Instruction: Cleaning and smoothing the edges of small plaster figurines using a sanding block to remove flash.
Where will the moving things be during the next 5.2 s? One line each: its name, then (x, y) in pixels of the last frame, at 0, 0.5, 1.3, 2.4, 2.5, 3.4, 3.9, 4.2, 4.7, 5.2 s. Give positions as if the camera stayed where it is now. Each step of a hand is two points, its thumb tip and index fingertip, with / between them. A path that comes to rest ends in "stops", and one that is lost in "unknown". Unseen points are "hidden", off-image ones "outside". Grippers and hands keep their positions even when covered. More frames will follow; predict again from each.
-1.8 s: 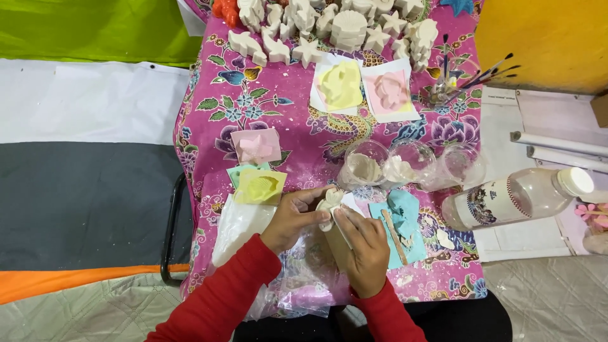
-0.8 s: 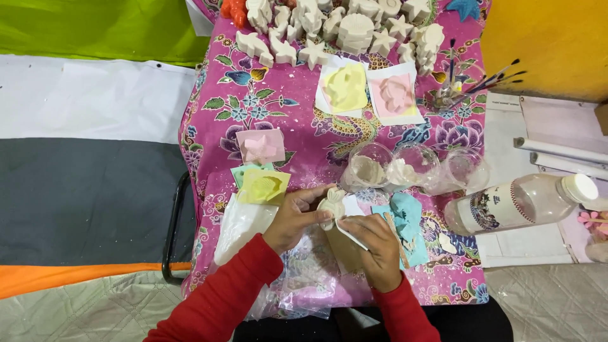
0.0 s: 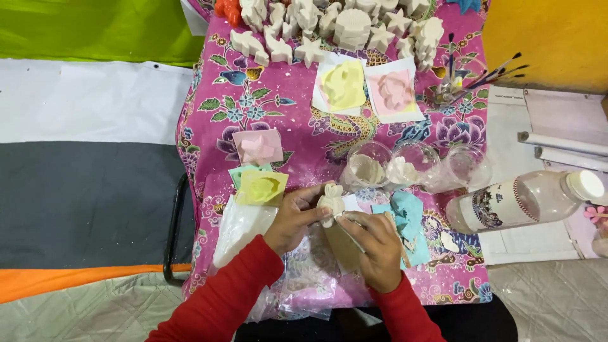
small white plaster figurine: (331, 203) (329, 201) (324, 197) (322, 198) (322, 198) (316, 189) (326, 191) (324, 189) (327, 194) (330, 202)
left hand: (329, 211)/(332, 183) (329, 210)/(330, 182) (323, 202)/(323, 183) (328, 205)/(320, 179) (330, 207)/(324, 180) (321, 198)/(311, 174) (327, 209)/(327, 174) (320, 201)/(319, 170) (321, 210)/(329, 178) (326, 215)/(333, 184)
right hand: (365, 232)/(342, 219) (352, 225)/(350, 213) (353, 221)/(348, 207) (346, 213)/(341, 201) (349, 207)/(336, 196) (332, 220)/(330, 205) (352, 213)/(335, 201) (338, 224)/(332, 216) (340, 230)/(328, 218) (344, 221)/(333, 211)

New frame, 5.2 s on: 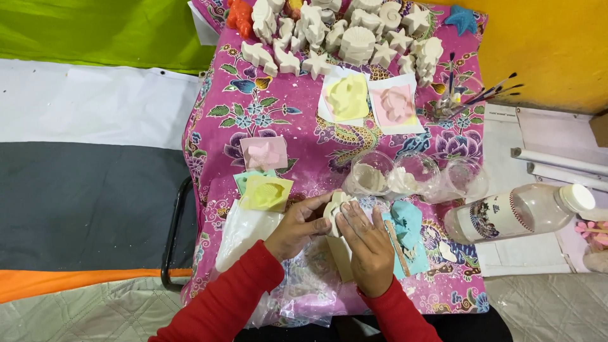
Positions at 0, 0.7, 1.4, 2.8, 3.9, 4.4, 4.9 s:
small white plaster figurine: (334, 209) (333, 206) (333, 206) (332, 216) (329, 208) (328, 205) (322, 200)
gray and white sanding block: (350, 219) (351, 219) (351, 220) (348, 203) (347, 212) (347, 213) (347, 218)
left hand: (331, 222)/(337, 192) (327, 219)/(333, 187) (327, 220)/(331, 188) (326, 220)/(335, 194) (337, 229)/(323, 195) (335, 225)/(324, 192) (322, 212)/(316, 180)
right hand: (348, 228)/(338, 218) (338, 244)/(335, 232) (354, 236)/(339, 224) (351, 209)/(339, 198) (355, 222)/(339, 210) (360, 225)/(338, 213) (359, 231)/(342, 219)

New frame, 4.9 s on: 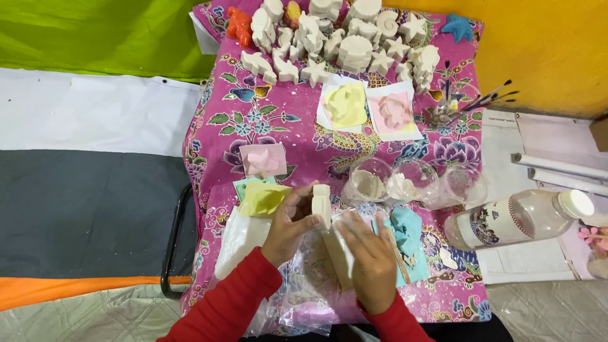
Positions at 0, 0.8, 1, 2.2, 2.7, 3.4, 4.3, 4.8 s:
small white plaster figurine: (321, 205) (329, 217) (330, 224) (331, 227) (333, 231) (332, 223) (334, 231) (331, 225)
gray and white sanding block: (346, 222) (353, 208) (348, 207) (353, 213) (356, 214) (380, 215) (364, 219) (361, 233)
left hand: (320, 217)/(315, 185) (328, 230)/(333, 201) (331, 237)/(340, 213) (334, 239)/(340, 208) (337, 244)/(341, 218) (335, 242)/(337, 205) (341, 246)/(345, 209) (336, 242)/(338, 206)
right hand: (357, 236)/(340, 224) (359, 225)/(348, 222) (357, 223)/(343, 217) (360, 231)/(348, 223) (355, 228)/(346, 225) (369, 232)/(368, 222) (355, 233)/(368, 220) (359, 234)/(371, 233)

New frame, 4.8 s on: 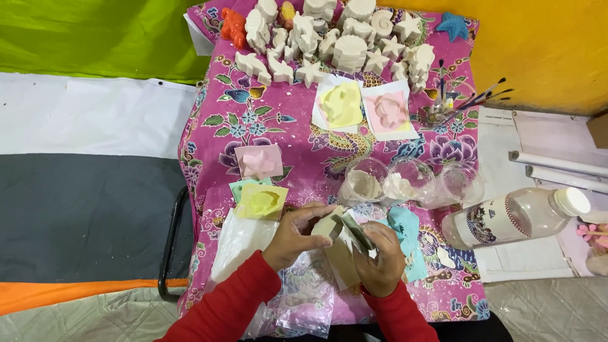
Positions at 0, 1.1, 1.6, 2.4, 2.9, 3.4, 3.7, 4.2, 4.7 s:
small white plaster figurine: (328, 226) (327, 222) (319, 217) (316, 218) (315, 222) (313, 225) (308, 213) (310, 220) (310, 219)
gray and white sanding block: (357, 234) (368, 221) (347, 222) (358, 236) (356, 227) (352, 228) (356, 226) (335, 221) (339, 224)
left hand: (333, 243)/(334, 207) (326, 238)/(331, 206) (321, 222)/(326, 205) (317, 223)/(323, 209) (314, 229)/(319, 213) (320, 238)/(317, 216) (300, 204)/(323, 211) (306, 200)/(316, 210) (308, 201)/(317, 211)
right hand: (356, 234)/(367, 233) (362, 224)/(372, 205) (340, 225)/(352, 208) (347, 236)/(356, 225) (348, 230)/(358, 216) (346, 232)/(357, 221) (349, 229)/(356, 214) (330, 221)/(325, 211) (336, 224)/(332, 214)

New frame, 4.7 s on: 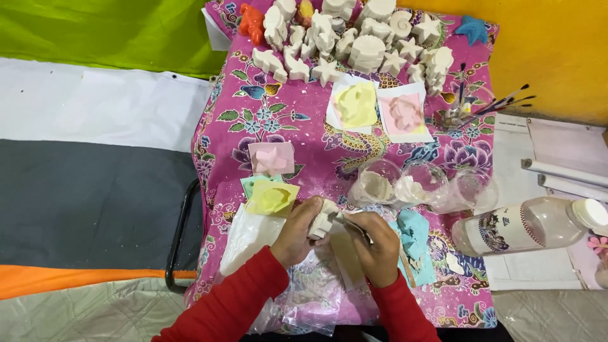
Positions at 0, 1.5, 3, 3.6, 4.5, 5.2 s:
gray and white sanding block: (352, 226) (349, 220) (346, 211) (344, 210) (342, 218) (334, 225)
left hand: (321, 201)/(330, 211) (315, 195)/(328, 204) (314, 195)/(331, 203) (314, 196)/(331, 205) (317, 195)/(332, 195) (313, 197)/(328, 198)
right hand: (349, 225)/(346, 215) (344, 221)/(348, 209) (336, 215)/(344, 205) (334, 212)/(344, 222) (334, 220)/(344, 207) (329, 224)/(330, 211)

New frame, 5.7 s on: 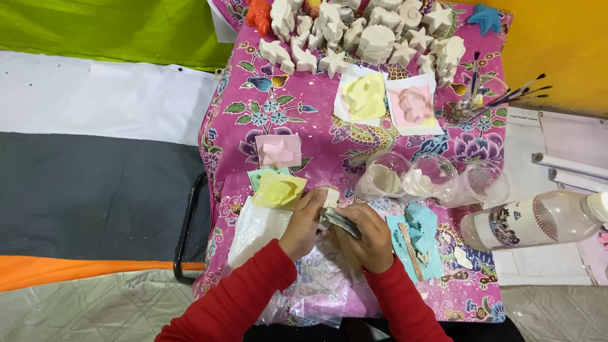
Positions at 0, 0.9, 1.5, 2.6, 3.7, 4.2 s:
small white plaster figurine: (329, 203) (324, 203) (326, 201) (338, 196) (340, 199) (345, 206)
gray and white sanding block: (342, 222) (339, 226) (366, 205) (360, 215) (368, 209) (365, 203)
left hand: (324, 188)/(331, 199) (318, 191)/(328, 199) (318, 191)/(321, 181) (340, 216)/(339, 175) (342, 209)/(340, 173) (342, 216)/(340, 180)
right hand: (340, 220)/(336, 209) (340, 217)/(334, 216) (357, 201)/(373, 192) (349, 218)/(362, 205) (360, 210)/(376, 198) (355, 201)/(377, 192)

